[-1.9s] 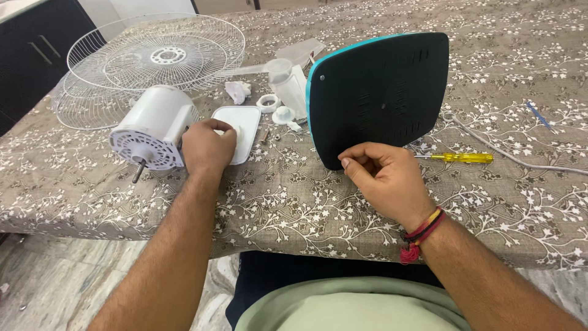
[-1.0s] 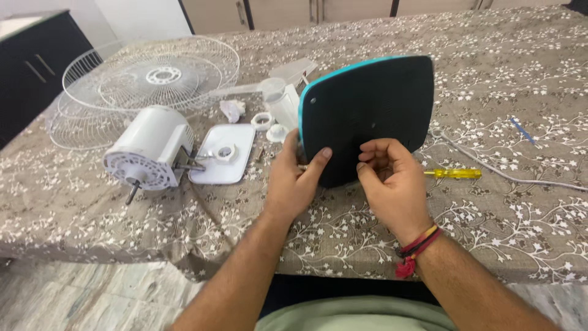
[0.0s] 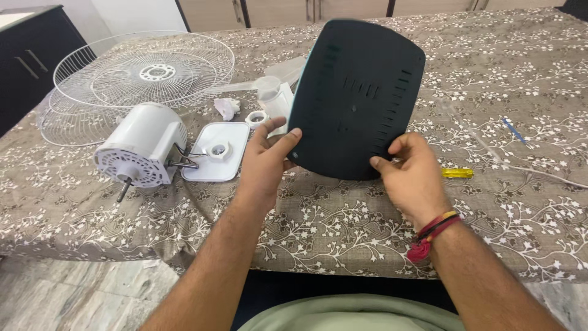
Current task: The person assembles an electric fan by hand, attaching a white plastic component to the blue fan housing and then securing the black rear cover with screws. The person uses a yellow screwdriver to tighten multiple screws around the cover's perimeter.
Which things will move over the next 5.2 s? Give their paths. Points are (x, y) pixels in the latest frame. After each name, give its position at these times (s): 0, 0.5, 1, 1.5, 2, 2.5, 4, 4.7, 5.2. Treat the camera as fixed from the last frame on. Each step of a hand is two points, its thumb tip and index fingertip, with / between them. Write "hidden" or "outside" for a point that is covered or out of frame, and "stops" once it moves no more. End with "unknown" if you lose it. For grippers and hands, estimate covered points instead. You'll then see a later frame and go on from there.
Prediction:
yellow screwdriver: (450, 172) (423, 171) (399, 161) (364, 193) (368, 193) (365, 194) (365, 192) (353, 193) (357, 190)
small silver screw: (295, 155) (305, 171) (325, 177) (325, 177) (325, 177) (325, 177) hidden hidden hidden
left hand: (297, 137)/(288, 126) (304, 152)/(305, 139) (319, 164)/(305, 158) (318, 162)/(309, 162) (321, 170)/(311, 160) (323, 169)/(311, 163) (324, 173)/(312, 162) stops
right hand: (371, 159)/(387, 151) (426, 172)/(426, 158) (405, 171)/(398, 164) (360, 195)/(355, 189) (358, 192)/(359, 187) (353, 196)/(355, 190) (349, 186)/(354, 189) (337, 188)/(350, 188) (341, 176)/(353, 170)

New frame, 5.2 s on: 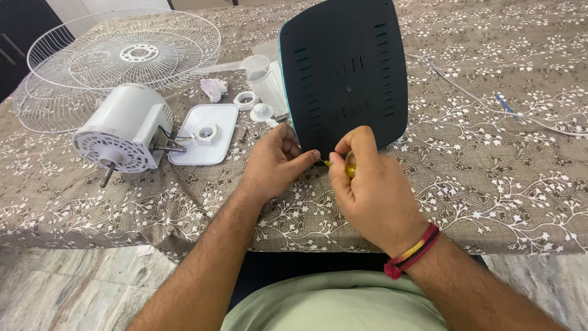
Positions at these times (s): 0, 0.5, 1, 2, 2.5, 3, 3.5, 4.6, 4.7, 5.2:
yellow screwdriver: (346, 168) (351, 170) (344, 174) (353, 160) (355, 162) (351, 158) (347, 165) (357, 151) (355, 149) (353, 155)
left hand: (317, 156)/(302, 147) (316, 147)/(304, 146) (317, 140)/(305, 143) (319, 142)/(309, 140) (318, 142)/(308, 141) (318, 142)/(308, 140) (318, 141)/(308, 141) (319, 141)/(311, 137) (319, 141)/(310, 135) (320, 144)/(310, 140)
right hand: (332, 157)/(345, 151) (333, 158)/(346, 159) (330, 167)/(342, 158) (339, 158)/(354, 151) (341, 155)/(356, 156) (334, 151)/(349, 149) (327, 163)/(337, 161) (342, 155)/(349, 154) (341, 152)/(349, 150) (341, 157)/(351, 155)

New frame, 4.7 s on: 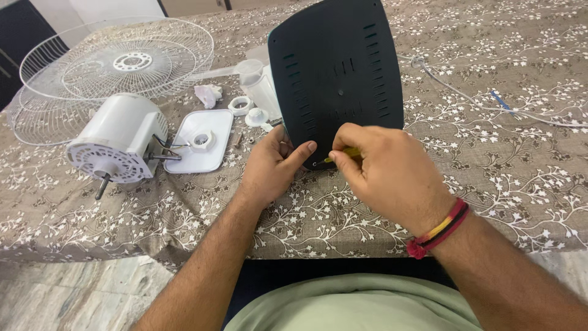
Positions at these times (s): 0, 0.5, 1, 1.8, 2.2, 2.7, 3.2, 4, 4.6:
yellow screwdriver: (347, 153) (345, 159) (347, 160) (383, 160) (397, 157) stops
left hand: (313, 144)/(304, 139) (314, 148)/(304, 144) (314, 146)/(302, 146) (311, 158)/(300, 149) (311, 156)/(302, 150) stops
right hand: (334, 156)/(342, 153) (334, 160)/(344, 159) (341, 168)/(340, 159) (387, 161)/(379, 149) (318, 166)/(324, 163) stops

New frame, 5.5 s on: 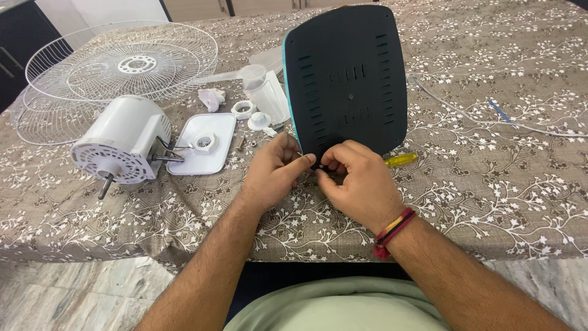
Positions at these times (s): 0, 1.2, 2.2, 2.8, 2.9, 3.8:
small silver screw: (320, 167) hidden (320, 168) (322, 168) (322, 169) (328, 155)
right hand: (319, 173)/(326, 166) (319, 171)/(326, 169) (319, 174)/(325, 168) (323, 171)/(324, 167) (323, 171)/(323, 167) (328, 157)/(331, 157)

